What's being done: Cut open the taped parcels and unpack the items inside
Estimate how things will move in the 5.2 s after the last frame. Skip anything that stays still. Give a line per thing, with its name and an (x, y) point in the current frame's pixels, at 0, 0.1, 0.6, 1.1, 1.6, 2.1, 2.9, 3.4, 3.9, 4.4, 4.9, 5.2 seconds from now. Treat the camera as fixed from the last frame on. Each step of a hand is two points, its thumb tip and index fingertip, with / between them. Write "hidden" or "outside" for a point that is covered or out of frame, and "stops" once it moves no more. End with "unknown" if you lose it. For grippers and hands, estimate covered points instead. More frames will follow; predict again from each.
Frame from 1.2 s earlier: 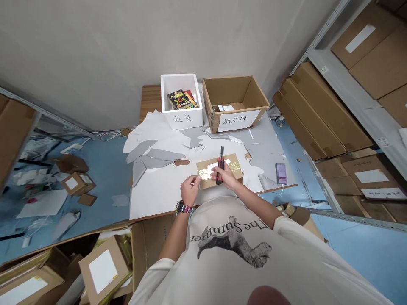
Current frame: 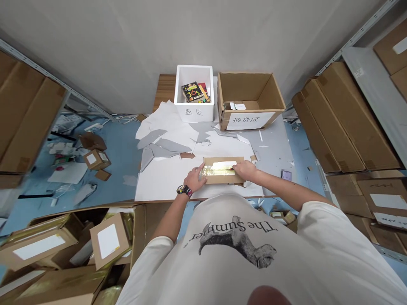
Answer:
red and black utility knife: (237, 169) (233, 170) (258, 170) (254, 170) (252, 168) (268, 166) (258, 173) (267, 175) (196, 176) (197, 182) (198, 179) (199, 177)
left hand: (207, 179)/(204, 164) (212, 180)/(209, 162) (212, 179)/(209, 161) (237, 172)/(238, 158) (234, 167)/(236, 160) (240, 180)/(238, 170) (240, 183)/(240, 170) (242, 182)/(243, 166) (201, 170)/(202, 170) (204, 178)/(203, 183) unknown
right hand: (237, 174)/(235, 171) (238, 174)/(236, 172) (265, 173)/(256, 170) (258, 173)/(252, 167) (258, 169)/(248, 165) (268, 166)/(264, 163) (253, 170)/(258, 174) (262, 168)/(259, 172) (218, 182)/(216, 170) (217, 179)/(217, 175) (223, 171)/(221, 160) (222, 167)/(221, 159)

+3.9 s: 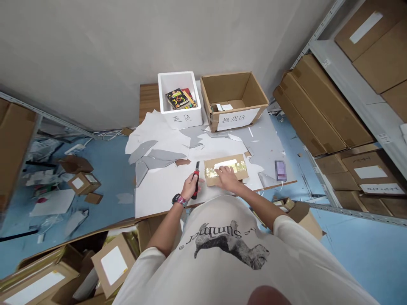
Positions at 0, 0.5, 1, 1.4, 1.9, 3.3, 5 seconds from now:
red and black utility knife: (196, 180) (194, 187) (196, 183) (197, 181) (194, 167) hidden hidden
left hand: (200, 174)/(201, 174) (204, 181)/(204, 187) unknown
right hand: (219, 183)/(215, 171) (217, 180)/(217, 176) (221, 171)/(218, 161) (220, 168)/(218, 160) (221, 166)/(217, 163) (243, 173)/(239, 174) (211, 178)/(209, 175)

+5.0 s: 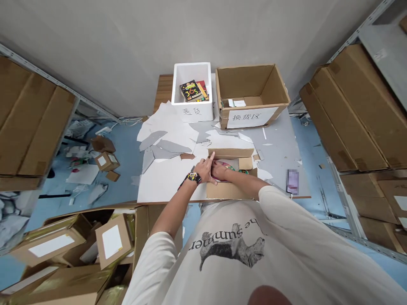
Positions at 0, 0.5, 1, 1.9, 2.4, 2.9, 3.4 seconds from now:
pink children's book: (226, 167) (233, 177) (251, 144) (249, 166) (243, 156) (240, 156) (217, 145)
left hand: (217, 183)/(214, 153) (217, 185)/(211, 153) (220, 178)/(217, 170) (226, 153)/(222, 152) (222, 137)/(222, 132) (211, 133)/(211, 132) (192, 134)/(191, 131)
right hand: (212, 176)/(210, 173) (224, 168)/(222, 170) (272, 150)/(275, 148) (282, 167)/(278, 164) (270, 167)/(266, 164) (270, 166)/(269, 164) (242, 156)/(242, 157)

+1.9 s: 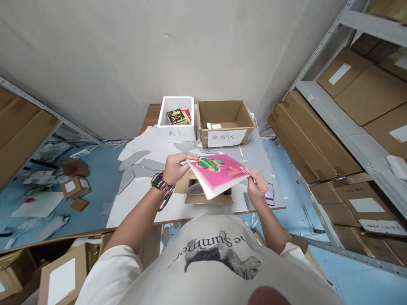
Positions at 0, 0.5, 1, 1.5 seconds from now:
pink children's book: (218, 173) (213, 164) (208, 163) (193, 157)
left hand: (198, 162)/(196, 162) (194, 149)/(195, 146) (183, 143)/(184, 144) (172, 149)/(172, 147)
right hand: (247, 174)/(245, 173) (236, 174)/(235, 173) (236, 173)/(235, 172) (214, 165)/(216, 168)

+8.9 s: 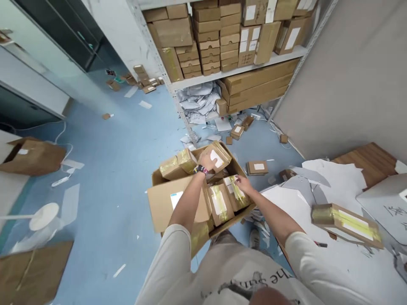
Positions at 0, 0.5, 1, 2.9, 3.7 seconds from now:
flat yellow-taped parcel: (216, 158) (214, 152) (313, 172) (351, 199) (351, 199)
small yellow-taped parcel with label: (177, 165) (177, 165) (177, 165) (222, 138) (331, 238)
left hand: (220, 161)/(215, 155) (211, 147)/(203, 145) unknown
right hand: (232, 181)/(233, 178) (223, 159)/(228, 156) (331, 185)/(331, 179) (282, 177)/(280, 171) (352, 275)/(339, 268)

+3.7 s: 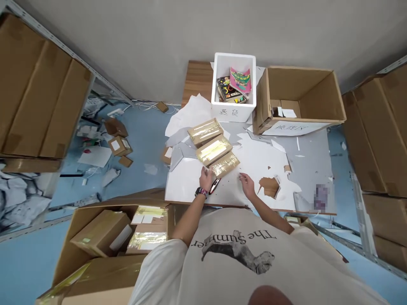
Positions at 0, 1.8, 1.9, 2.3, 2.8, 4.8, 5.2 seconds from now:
red and black utility knife: (215, 185) (264, 183) (272, 182) stops
small yellow-taped parcel with label: (224, 165) (224, 168) (224, 168) (238, 176) (267, 177) (245, 183) (244, 181)
left hand: (211, 170)/(206, 165) (216, 181)/(211, 177) (212, 175)/(205, 172) unknown
right hand: (241, 176)/(240, 174) (264, 181)/(260, 175) (250, 174)/(246, 168) (246, 168)/(244, 163) unknown

